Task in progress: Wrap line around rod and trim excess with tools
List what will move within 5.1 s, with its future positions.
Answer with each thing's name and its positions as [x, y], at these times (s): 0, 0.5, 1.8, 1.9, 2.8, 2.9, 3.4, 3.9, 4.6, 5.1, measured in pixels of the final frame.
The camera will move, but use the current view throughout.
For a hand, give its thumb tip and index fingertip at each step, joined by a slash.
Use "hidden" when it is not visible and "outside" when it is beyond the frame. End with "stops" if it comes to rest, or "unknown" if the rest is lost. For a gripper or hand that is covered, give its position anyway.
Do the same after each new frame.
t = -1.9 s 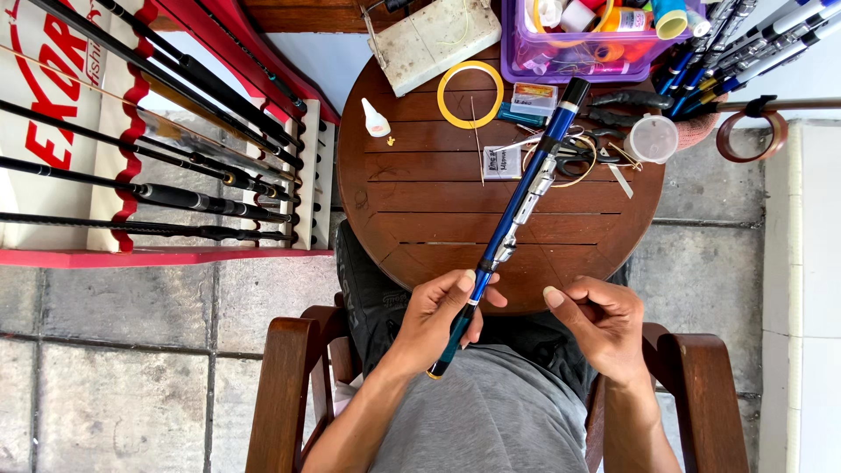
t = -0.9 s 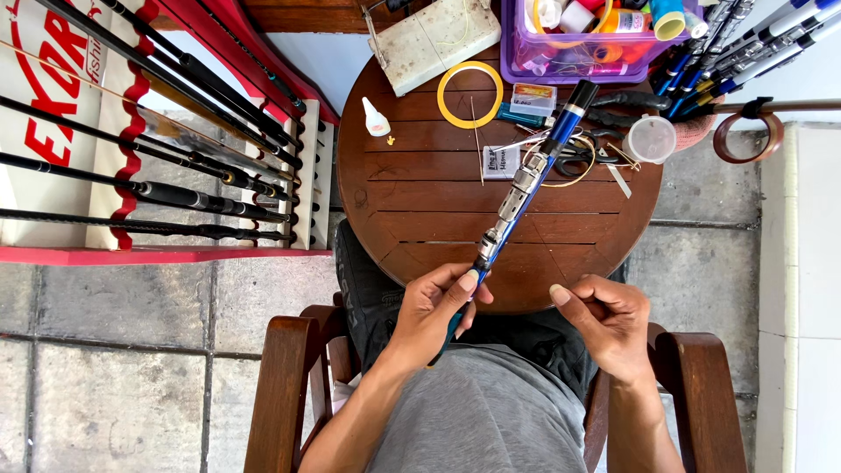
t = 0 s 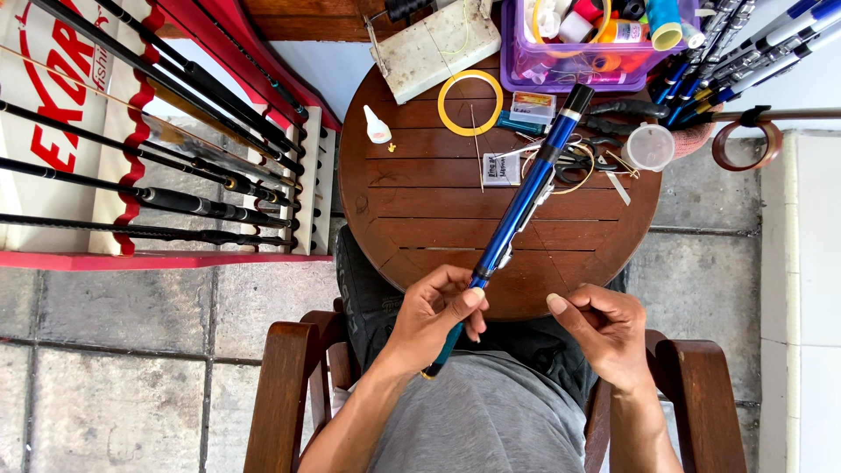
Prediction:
left hand: [480, 293]/[483, 283] [490, 302]/[489, 287] [484, 292]/[495, 285] [481, 291]/[499, 289] [488, 294]/[488, 272] [490, 298]/[485, 281] [494, 305]/[491, 285] [497, 305]/[483, 277] [483, 290]/[503, 291] [498, 302]/[491, 282]

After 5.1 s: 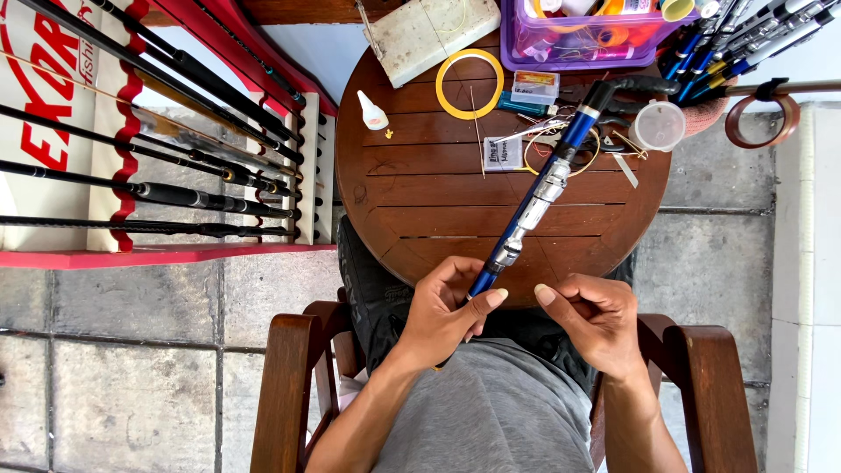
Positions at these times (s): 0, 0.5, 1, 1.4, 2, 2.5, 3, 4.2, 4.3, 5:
blue telescopic fishing rod: [520, 225] [525, 229] [530, 231] [494, 235] [471, 223] [478, 228] [485, 228] [530, 215] [531, 216] [510, 214]
metal nail clipper: [628, 146] [628, 146] [628, 146] [628, 146] [628, 146] [632, 155] [651, 169] [544, 246] [543, 247] [567, 219]
thin black wrapping thread: [548, 269] [545, 274] [547, 270] [508, 280] hidden hidden hidden hidden hidden hidden
left hand: [499, 293]/[492, 273] [497, 298]/[499, 286] [493, 292]/[502, 291] [486, 278]/[493, 297] [470, 268]/[455, 300] [476, 271]/[462, 300] [482, 270]/[467, 299] [514, 251]/[500, 256] [514, 252]/[499, 255] [501, 248]/[484, 255]
right hand: [541, 291]/[556, 319] [536, 294]/[553, 322] [543, 287]/[559, 318] [511, 292]/[525, 319] [539, 213]/[542, 190] [631, 170]/[637, 153] [649, 182]/[652, 184] [538, 272]/[572, 249] [536, 271]/[569, 249] [558, 234]/[590, 217]

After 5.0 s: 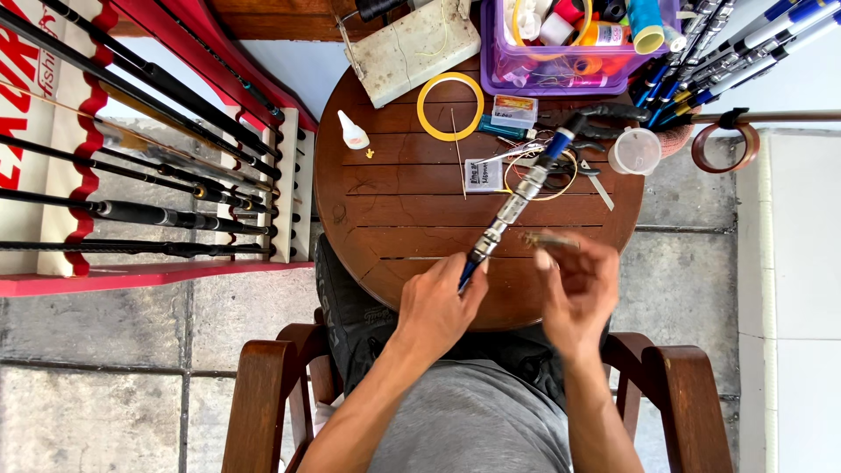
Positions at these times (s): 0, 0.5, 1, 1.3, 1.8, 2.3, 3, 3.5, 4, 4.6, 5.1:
blue telescopic fishing rod: [493, 236] [532, 254] [494, 237] [504, 237] [497, 229] [469, 229] [488, 232] [483, 228] [470, 207] [481, 187] [501, 176]
thin black wrapping thread: hidden hidden [514, 282] [533, 289] [532, 290] [540, 297] [529, 284] [521, 280] [518, 267] [523, 238] [535, 236]
left hand: [484, 271]/[467, 278] [498, 305]/[485, 321] [479, 283]/[468, 300] [489, 297]/[462, 284] [481, 297]/[453, 289] [467, 284]/[443, 280] [444, 284]/[473, 289] [455, 291]/[464, 289] [464, 272]/[463, 264] [461, 242]/[459, 242] [465, 232]/[473, 240]
right hand: [541, 257]/[571, 241] [548, 250]/[472, 227] [513, 292]/[523, 308] [538, 300]/[556, 327] [536, 303]/[555, 332] [544, 311]/[572, 341] [530, 301]/[555, 333] [522, 293]/[544, 323] [519, 280]/[547, 309] [526, 249]/[547, 276] [536, 246]/[560, 273]

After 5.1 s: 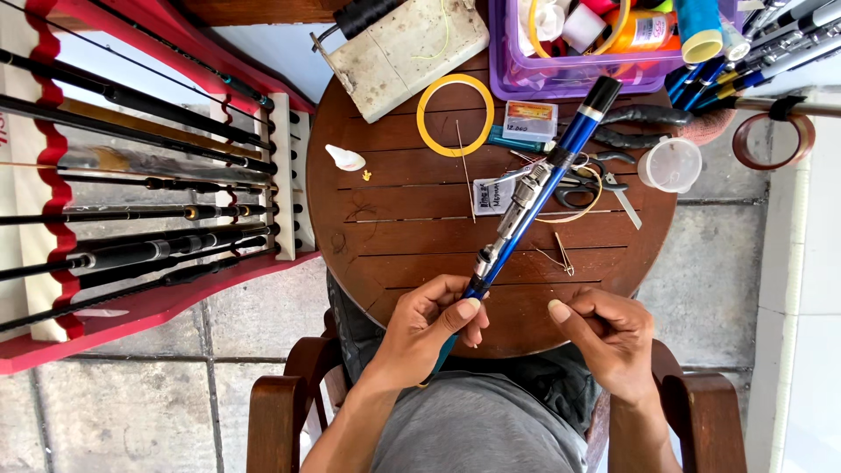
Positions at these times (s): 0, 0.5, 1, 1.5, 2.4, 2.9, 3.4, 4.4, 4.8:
blue telescopic fishing rod: [514, 230] [506, 265] [517, 291] [534, 314] [519, 302] [514, 305] stops
thin black wrapping thread: [552, 292] [553, 323] [555, 346] [569, 367] [570, 362] [567, 361] [558, 361] stops
left hand: [473, 302]/[482, 301] [493, 357]/[466, 325] [503, 377]/[485, 341] [482, 387]/[510, 368] [479, 387]/[483, 368] [487, 391]/[470, 372] [498, 388]/[478, 362] [474, 376]/[498, 369] [491, 388]/[490, 367]
right hand: [553, 304]/[581, 337] [557, 337]/[583, 374] [554, 358]/[588, 396] [570, 381]/[595, 420] [573, 378]/[590, 412] [570, 377]/[588, 413] [558, 375]/[581, 412] [557, 374]/[571, 401] [554, 377]/[566, 403]

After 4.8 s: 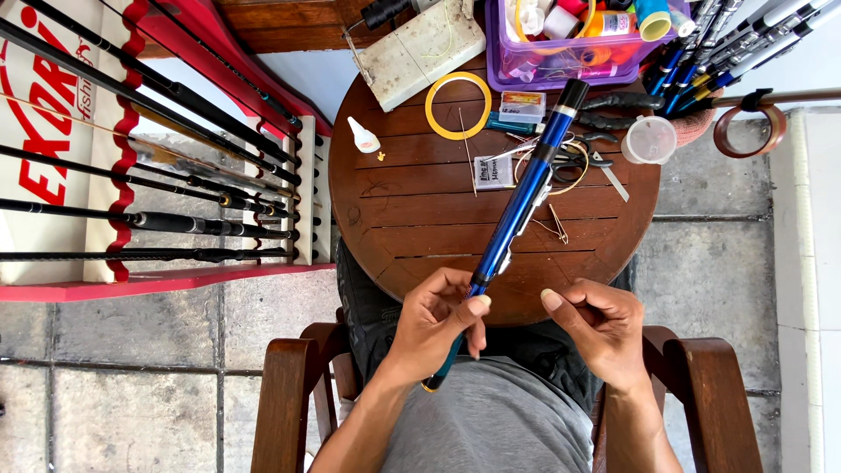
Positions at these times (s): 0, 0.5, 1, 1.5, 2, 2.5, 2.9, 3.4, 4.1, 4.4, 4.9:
blue telescopic fishing rod: [506, 231] [503, 233] [495, 225] [501, 232] [493, 234] [489, 234] [490, 229] [505, 229] [501, 233] [512, 236] [487, 226]
thin black wrapping thread: [547, 281] [550, 281] [549, 280] [550, 280] [552, 281] [554, 282] [564, 282] [551, 282] stops
left hand: [486, 301]/[487, 288] [489, 308]/[485, 290] [489, 305]/[478, 279] [491, 304]/[481, 279] [461, 281]/[490, 286] [482, 303]/[481, 283] [483, 292]/[465, 275] [470, 289]/[494, 290] [464, 283]/[490, 291] [482, 305]/[485, 295] [484, 300]/[468, 281]
right hand: [545, 297]/[558, 323] [552, 295]/[564, 323] [548, 294]/[561, 322] [547, 295]/[561, 322] [552, 296]/[564, 322] [554, 299]/[566, 325] [567, 296]/[582, 327] [553, 296]/[573, 329] [555, 300]/[564, 324] stops

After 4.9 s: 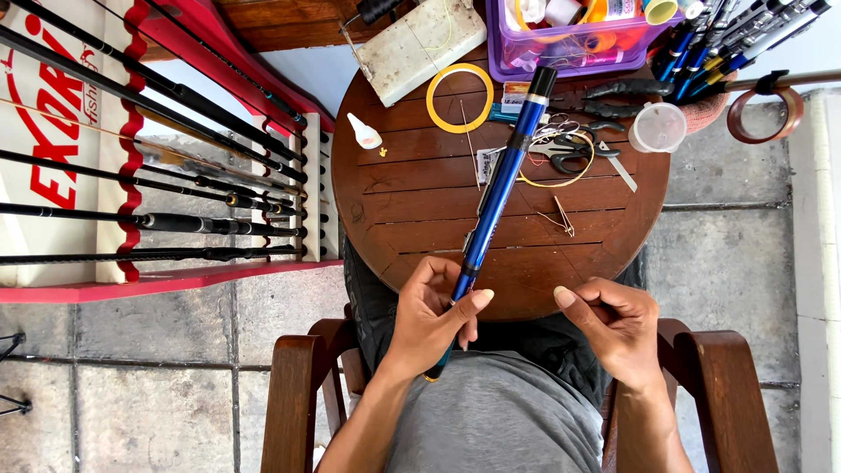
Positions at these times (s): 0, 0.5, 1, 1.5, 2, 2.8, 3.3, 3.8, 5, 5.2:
blue telescopic fishing rod: [489, 221] [498, 226] [511, 229] [508, 228] [499, 226] [508, 226] [496, 226] [501, 224] [504, 233] [504, 234]
left hand: [486, 296]/[471, 277] [486, 296]/[480, 277] [473, 285]/[494, 277] [468, 280]/[497, 282] [486, 294]/[472, 277] [464, 280]/[483, 282] [489, 292]/[464, 277] [464, 277]/[492, 279] [490, 301]/[471, 287] [492, 302]/[472, 287]
right hand: [559, 294]/[570, 321] [555, 295]/[567, 321] [552, 295]/[563, 319] [551, 293]/[562, 317] [554, 295]/[564, 320] [560, 295]/[570, 320] [559, 300]/[584, 333] [563, 293]/[582, 326] [549, 296]/[574, 329] [550, 296]/[572, 328]

